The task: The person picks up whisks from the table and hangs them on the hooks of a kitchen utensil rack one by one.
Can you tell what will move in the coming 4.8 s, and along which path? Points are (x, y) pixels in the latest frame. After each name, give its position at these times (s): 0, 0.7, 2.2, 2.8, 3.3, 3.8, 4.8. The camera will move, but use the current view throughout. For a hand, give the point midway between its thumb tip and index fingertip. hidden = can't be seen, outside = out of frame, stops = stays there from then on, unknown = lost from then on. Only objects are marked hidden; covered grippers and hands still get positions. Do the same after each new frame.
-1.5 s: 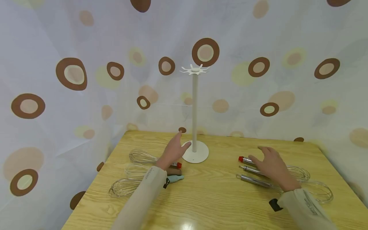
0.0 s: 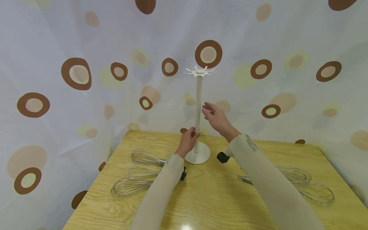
white utensil rack: (198, 116) (199, 118) (214, 131) (219, 135) stops
left hand: (204, 130) (204, 133) (218, 149) (222, 156) (224, 159) (222, 147) (215, 90)
right hand: (207, 106) (201, 103) (217, 118) (222, 122) (223, 126) (230, 127) (251, 164)

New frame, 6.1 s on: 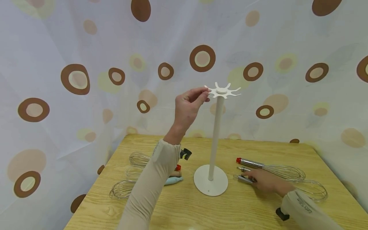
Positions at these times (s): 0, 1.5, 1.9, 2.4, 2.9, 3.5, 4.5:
small steel whisk: (253, 182) (234, 148) (231, 141) (230, 130) (228, 129) (226, 128) (215, 125)
right hand: (247, 176) (234, 140) (233, 131) (232, 119) (230, 116) (228, 118) (245, 144)

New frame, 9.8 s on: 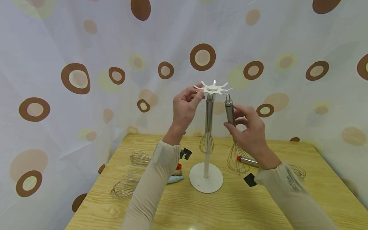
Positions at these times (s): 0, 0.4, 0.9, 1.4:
large steel whisk: (234, 134) (231, 133) (227, 133) (220, 132)

